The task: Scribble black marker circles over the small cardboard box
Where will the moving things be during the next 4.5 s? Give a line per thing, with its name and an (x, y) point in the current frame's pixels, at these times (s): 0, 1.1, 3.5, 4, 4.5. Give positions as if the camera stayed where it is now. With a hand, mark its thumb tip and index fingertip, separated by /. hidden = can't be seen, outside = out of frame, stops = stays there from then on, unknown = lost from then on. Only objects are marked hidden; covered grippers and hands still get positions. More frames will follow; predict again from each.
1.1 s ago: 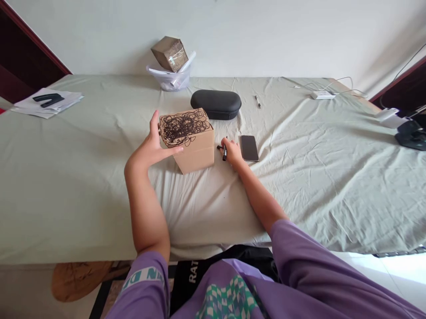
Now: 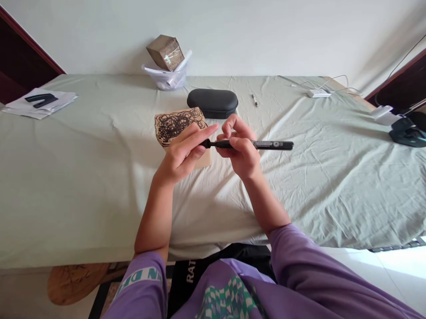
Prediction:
black marker: (253, 144) (223, 125) (224, 150) (224, 150) hidden
black marker cap: (206, 144) (219, 115) hidden hidden hidden
black smartphone: (247, 147) (247, 147) (180, 156) (181, 159) (206, 128)
left hand: (204, 151)/(217, 126) (186, 146)/(154, 102) unknown
right hand: (226, 136)/(231, 138) (224, 139)/(220, 134) (188, 160)/(161, 157) (193, 159)/(164, 160) (224, 113)/(190, 125)

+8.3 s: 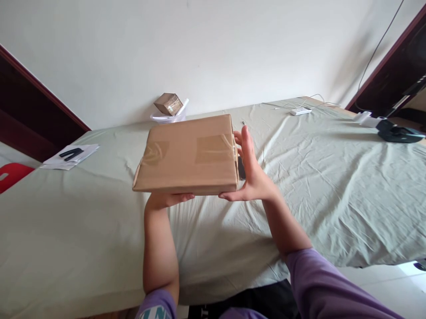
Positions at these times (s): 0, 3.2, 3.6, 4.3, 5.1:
small cardboard box with black scribbles: (188, 156) (191, 159) (164, 154) (180, 156) (207, 161)
black marker: hidden hidden (216, 169) (227, 153) (245, 161)
black marker cap: hidden hidden (210, 168) (220, 175) (220, 175)
left hand: (186, 192)/(185, 174) (196, 199)/(141, 140) (175, 181)/(122, 141) (185, 185)/(141, 142) (207, 182)/(181, 149)

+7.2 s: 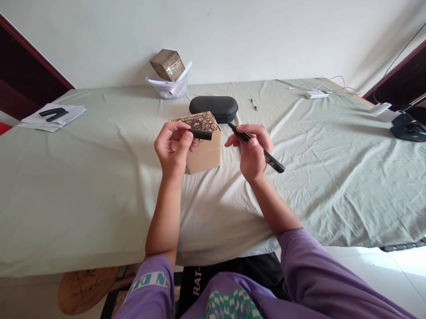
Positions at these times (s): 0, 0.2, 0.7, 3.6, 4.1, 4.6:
black marker: (258, 148) (253, 147) (250, 140) hidden hidden (225, 162)
black marker cap: (201, 135) (206, 137) (226, 134) hidden hidden hidden
black smartphone: hidden hidden hidden (200, 151) (201, 150) (243, 130)
left hand: (192, 132)/(190, 131) (196, 134)/(193, 132) (216, 143)/(204, 121) unknown
right hand: (243, 136)/(232, 131) (240, 135)/(229, 139) (236, 126)/(227, 130) (207, 140)/(187, 143) (209, 139)/(186, 143) (251, 122)/(242, 135)

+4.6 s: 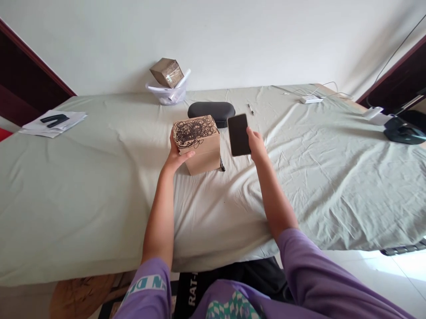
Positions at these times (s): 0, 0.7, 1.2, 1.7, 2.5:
small cardboard box with black scribbles: (198, 144) (193, 133) (203, 130) (191, 127) (179, 119)
black marker: (222, 165) (222, 165) (222, 165) (222, 165) (226, 149)
black smartphone: (240, 135) (243, 152) stops
left hand: (195, 154)/(174, 126) (192, 154)/(159, 115) (200, 157)/(167, 108) (191, 158)/(153, 109) (183, 152)/(136, 109)
right hand: (248, 127)/(239, 139) (236, 145)/(238, 141) unknown

